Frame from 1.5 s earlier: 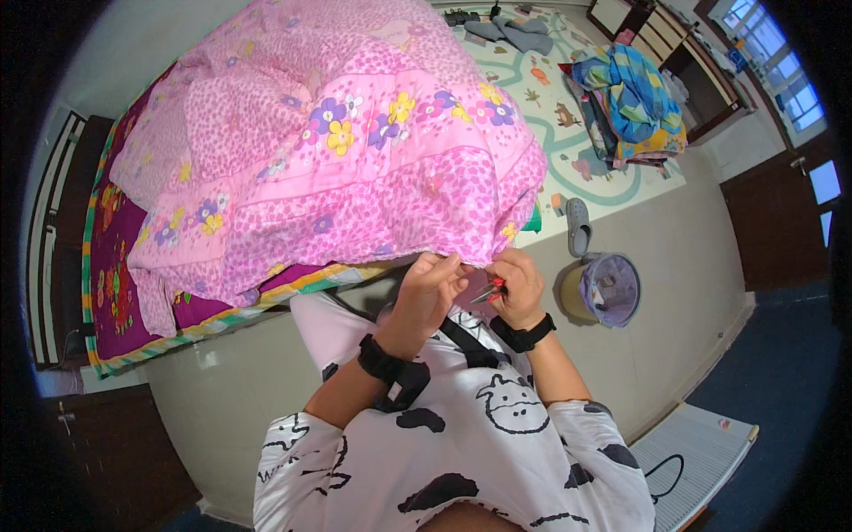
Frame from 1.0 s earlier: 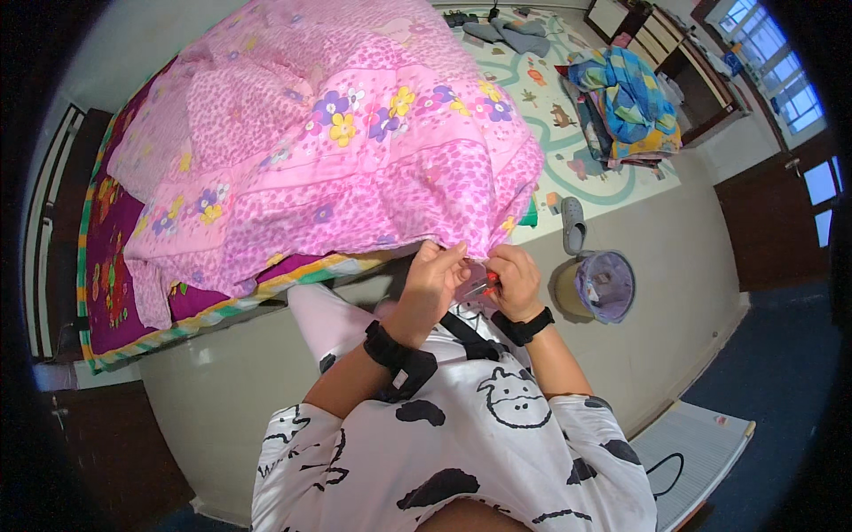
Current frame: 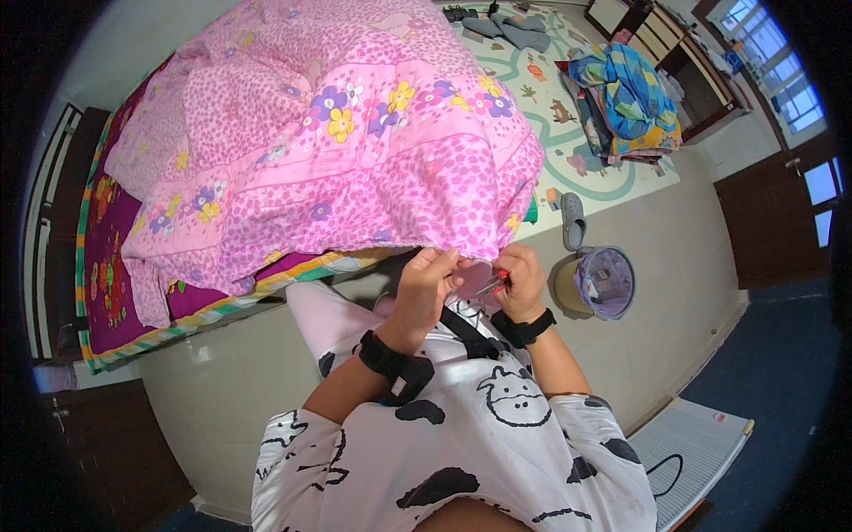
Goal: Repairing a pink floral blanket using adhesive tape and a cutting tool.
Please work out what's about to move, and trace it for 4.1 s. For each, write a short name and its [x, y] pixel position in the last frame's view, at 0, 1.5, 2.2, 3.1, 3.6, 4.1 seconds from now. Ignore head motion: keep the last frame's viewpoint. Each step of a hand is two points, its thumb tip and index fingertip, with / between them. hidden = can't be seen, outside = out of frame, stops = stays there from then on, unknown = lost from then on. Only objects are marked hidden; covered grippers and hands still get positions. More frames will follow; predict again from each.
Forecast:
red-handled thread snips: [497, 281] [472, 258] [477, 260] [499, 242] [515, 245] [504, 249]
left hand: [452, 250]/[457, 255] [447, 250]/[452, 255] [455, 251]/[457, 256] [452, 255]/[452, 259] [433, 240]/[436, 233] [435, 248]/[431, 239]
right hand: [492, 274]/[497, 262] [469, 271]/[472, 264] [463, 272]/[472, 259] [476, 242]/[486, 241] [489, 245]/[501, 240] [484, 253]/[495, 247]

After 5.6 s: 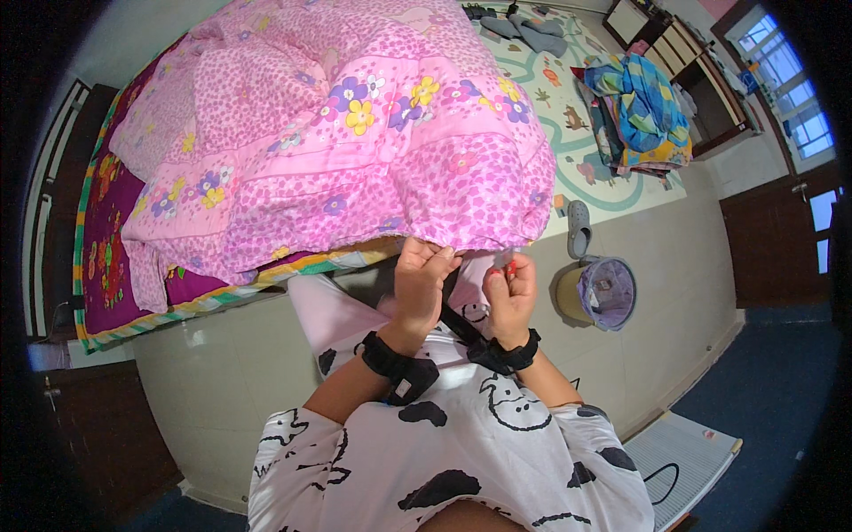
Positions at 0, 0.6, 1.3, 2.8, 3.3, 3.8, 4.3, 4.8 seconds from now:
pink floral blanket: [346, 133] [343, 133] [343, 133] [397, 113] [389, 114] [356, 78] [245, 70] [297, 139]
red-handled thread snips: [503, 266] [466, 260] [513, 248] [674, 303] [605, 257] [556, 201] [563, 11] [534, 176]
left hand: [449, 248]/[443, 230] [450, 252]/[443, 232] [436, 235]/[442, 228] [311, 195]/[320, 195] [318, 195]/[323, 192] [282, 128]/[289, 117] [40, 230]/[43, 224] [252, 271]/[270, 258]
right hand: [487, 275]/[497, 259] [469, 258]/[467, 244] [486, 251]/[482, 254] [665, 296]/[665, 296] [606, 244]/[590, 241] [557, 182]/[550, 177] [517, 3]/outside [515, 180]/[510, 163]

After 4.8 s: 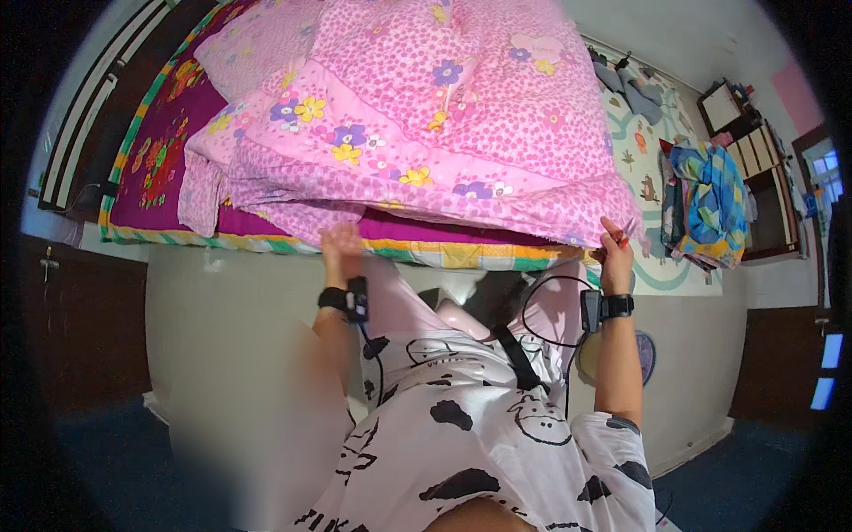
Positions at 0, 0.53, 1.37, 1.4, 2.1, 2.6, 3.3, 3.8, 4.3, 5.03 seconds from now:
pink floral blanket: [419, 120] [457, 70] [428, 147] [426, 148] [416, 152] [407, 152] [406, 147] [403, 151] stops
red-handled thread snips: [622, 241] [722, 132] [626, 263] [624, 265] [458, 250] [436, 259] [438, 265] [453, 253] [455, 258] [429, 241]
left hand: [320, 227]/[342, 221] [386, 45]/[394, 40] [396, 236]/[400, 235] [394, 237]/[397, 236] [398, 257]/[393, 256] [401, 254]/[397, 253] [369, 232]/[371, 233] [376, 247]/[372, 244] stops
right hand: [606, 239]/[605, 221] [689, 135]/[693, 112] [615, 263]/[615, 251] [614, 266]/[614, 254] [460, 258]/[458, 258] [436, 270]/[441, 255] [442, 264]/[442, 255] [443, 257]/[450, 253] [443, 261]/[450, 259] [427, 252]/[434, 240]

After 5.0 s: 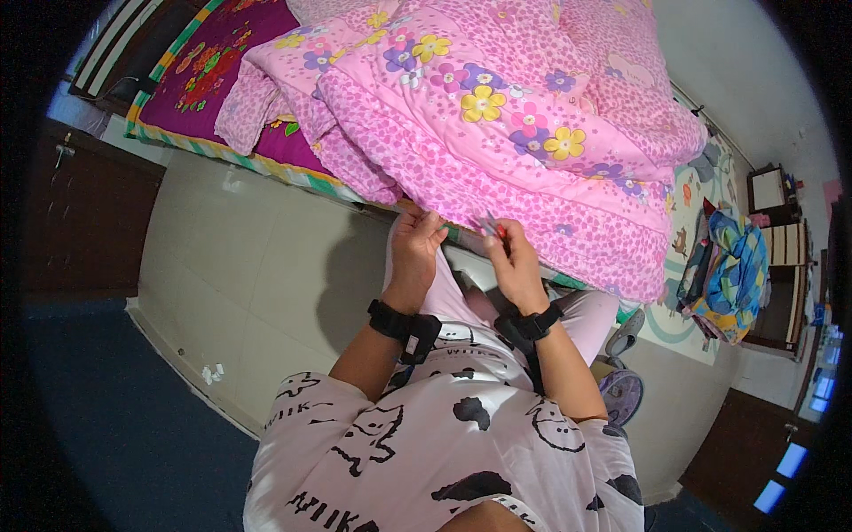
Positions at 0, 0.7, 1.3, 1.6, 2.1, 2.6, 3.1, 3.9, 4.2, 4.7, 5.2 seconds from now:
pink floral blanket: [490, 126] [489, 122] [490, 121] [490, 120] [490, 120] [492, 119] [493, 120] [495, 110] [498, 109] [503, 106] [498, 113]
red-handled thread snips: [494, 229] [463, 223] [462, 223] [462, 222] [463, 218] [487, 217] [472, 226] [474, 223] [471, 225] [475, 220] [479, 223]
left hand: [433, 214]/[428, 210] [438, 212]/[430, 207] [439, 211]/[432, 207] [439, 210]/[436, 206] [442, 212]/[437, 210] [439, 210]/[436, 206] [446, 213]/[440, 206] [447, 213]/[446, 205] [448, 212]/[444, 203] [451, 210]/[446, 201] [459, 212]/[455, 207]
right hand: [490, 239]/[498, 228] [458, 235]/[470, 223] [457, 234]/[470, 223] [457, 234]/[470, 223] [455, 229]/[470, 216] [477, 227]/[487, 217] [468, 237]/[481, 227] [465, 231]/[475, 222] [467, 234]/[477, 224] stops

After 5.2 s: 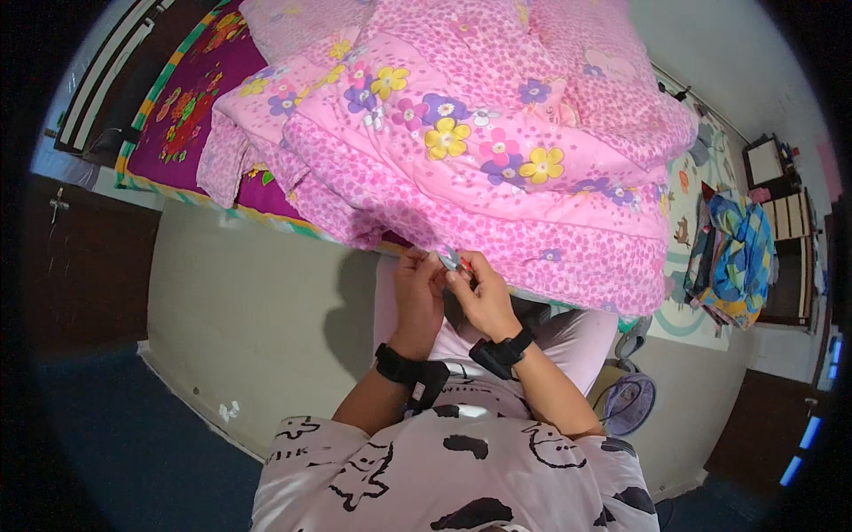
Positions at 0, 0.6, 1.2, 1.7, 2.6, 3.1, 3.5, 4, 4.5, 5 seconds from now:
red-handled thread snips: [457, 263] [458, 257] [454, 258] [455, 258] [486, 251] [483, 258] [476, 246] [492, 243] [502, 245] [484, 262]
right hand: [452, 276]/[459, 260] [453, 271]/[460, 257] [449, 272]/[458, 258] [448, 271]/[455, 260] [472, 259]/[477, 246] [462, 262]/[468, 248] [455, 248]/[456, 247] [472, 244]/[468, 251] [482, 244]/[479, 249] [474, 263]/[481, 259]

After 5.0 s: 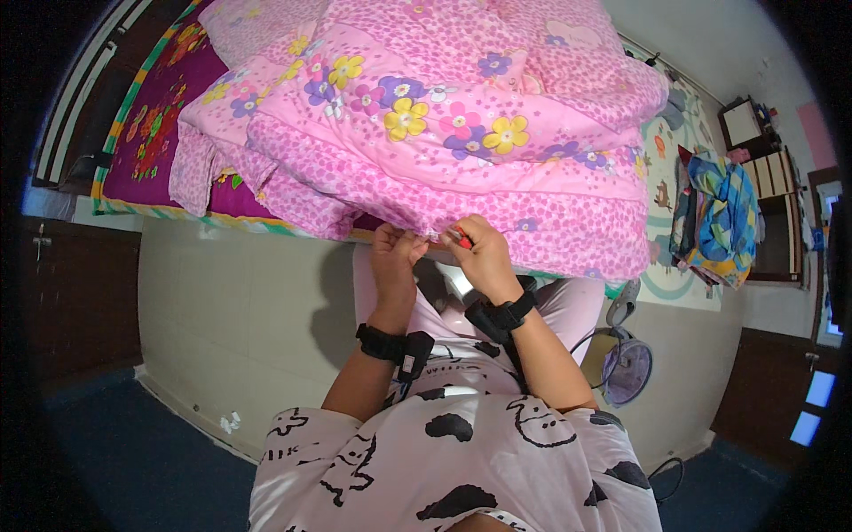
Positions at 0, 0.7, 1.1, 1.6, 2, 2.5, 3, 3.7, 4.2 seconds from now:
red-handled thread snips: [459, 238] [466, 231] [538, 296] [508, 292] [457, 282] [454, 275] [453, 274] [451, 273] [497, 261]
left hand: [410, 231]/[405, 225] [416, 231]/[410, 217] [449, 253]/[446, 241] [436, 261]/[438, 264] [431, 265]/[433, 273] [434, 265]/[436, 270] [435, 265]/[436, 270] [435, 266]/[436, 272] [468, 271]/[468, 277]
right hand: [449, 239]/[456, 235] [446, 236]/[448, 249] [513, 300]/[511, 304] [511, 279]/[493, 286] [465, 275]/[452, 294] [465, 269]/[455, 290] [463, 267]/[452, 287] [462, 263]/[453, 281] [475, 269]/[474, 267]

